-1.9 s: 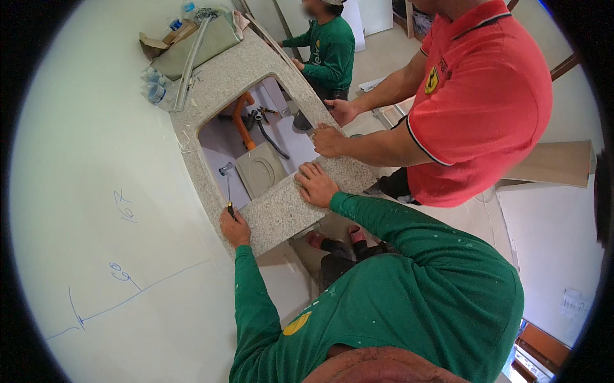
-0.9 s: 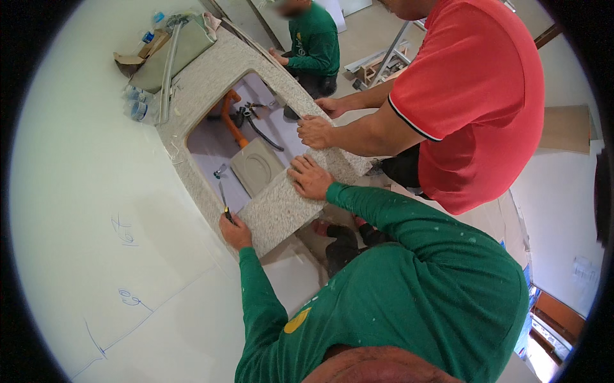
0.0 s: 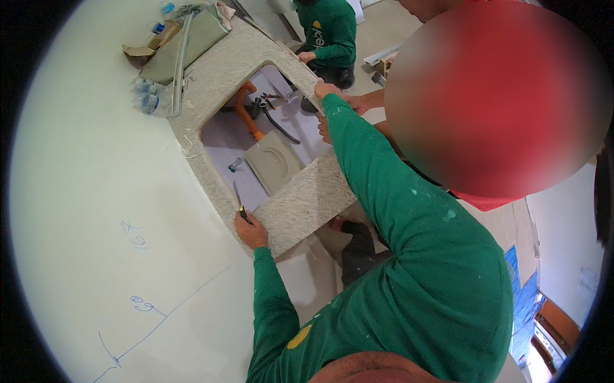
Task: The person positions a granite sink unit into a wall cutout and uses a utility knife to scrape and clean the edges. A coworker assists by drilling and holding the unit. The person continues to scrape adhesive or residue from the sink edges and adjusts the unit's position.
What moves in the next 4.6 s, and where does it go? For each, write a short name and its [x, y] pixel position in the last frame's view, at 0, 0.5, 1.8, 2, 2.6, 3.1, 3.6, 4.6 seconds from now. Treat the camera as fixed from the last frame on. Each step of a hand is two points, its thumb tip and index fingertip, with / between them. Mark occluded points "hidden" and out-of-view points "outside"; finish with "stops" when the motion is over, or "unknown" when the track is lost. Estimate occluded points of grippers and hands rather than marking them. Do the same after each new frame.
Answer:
putty knife with black and yellow handle: [241, 209] [241, 208] [235, 220] [235, 221] [235, 218] [235, 219] stops
left hand: [248, 212]/[238, 212] [249, 210]/[239, 211] [245, 219]/[235, 220] [245, 220]/[236, 220] [245, 218]/[236, 220] [246, 218]/[236, 219] [247, 219]/[238, 220] [246, 225]/[235, 224]
right hand: [319, 78]/[328, 88] [280, 92]/[287, 83] [244, 211]/[236, 200] [242, 210]/[236, 202] [240, 209]/[236, 203] [242, 210]/[238, 204] [246, 211]/[243, 206] [246, 214]/[243, 210]

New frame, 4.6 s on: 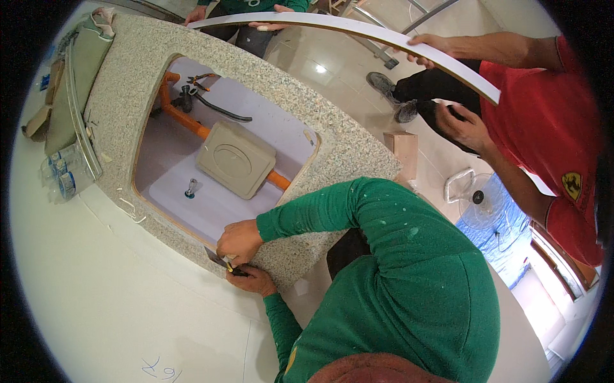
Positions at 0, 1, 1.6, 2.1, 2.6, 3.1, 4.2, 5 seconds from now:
right hand: [236, 265]/[228, 256] [236, 264]/[225, 254] [237, 261]/[226, 253] [238, 260]/[227, 253] [234, 260]/[224, 253] [236, 258]/[228, 251] [238, 258]/[230, 249] [230, 253]/[222, 249]

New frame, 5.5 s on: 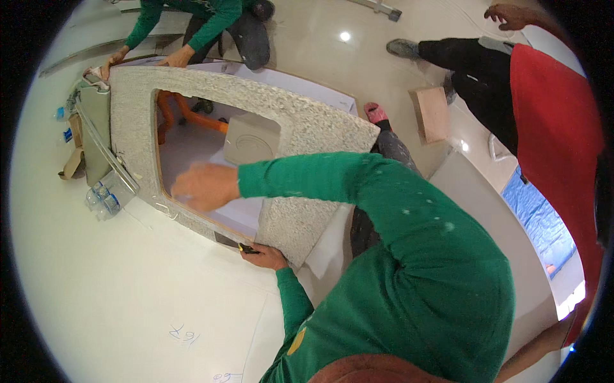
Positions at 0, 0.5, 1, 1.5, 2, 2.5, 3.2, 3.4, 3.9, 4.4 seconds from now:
putty knife with black and yellow handle: [239, 247] [203, 140] [231, 53] [236, 58] [247, 50] [266, 170] [281, 147] [280, 146] [266, 153] [274, 155]
speckled granite countertop with sink cutout: [203, 158] [203, 158] [201, 155] [197, 155] [209, 161] [210, 145] [202, 133] stops
left hand: [250, 243]/[240, 245] [225, 137]/[206, 136] [250, 63]/[230, 60] [253, 65]/[238, 61] [256, 63]/[240, 57] [274, 175]/[261, 174] [289, 167]/[272, 161] [286, 164]/[271, 159] [275, 164]/[266, 166] [281, 167]/[274, 169]
right hand: [193, 204]/[179, 198] [367, 155]/[366, 119] [356, 164]/[343, 141] [357, 162]/[344, 135] [360, 151]/[350, 135] [364, 136]/[359, 118] [246, 132]/[239, 116] [135, 98]/[126, 75] [98, 100]/[87, 78] [97, 93]/[92, 75]

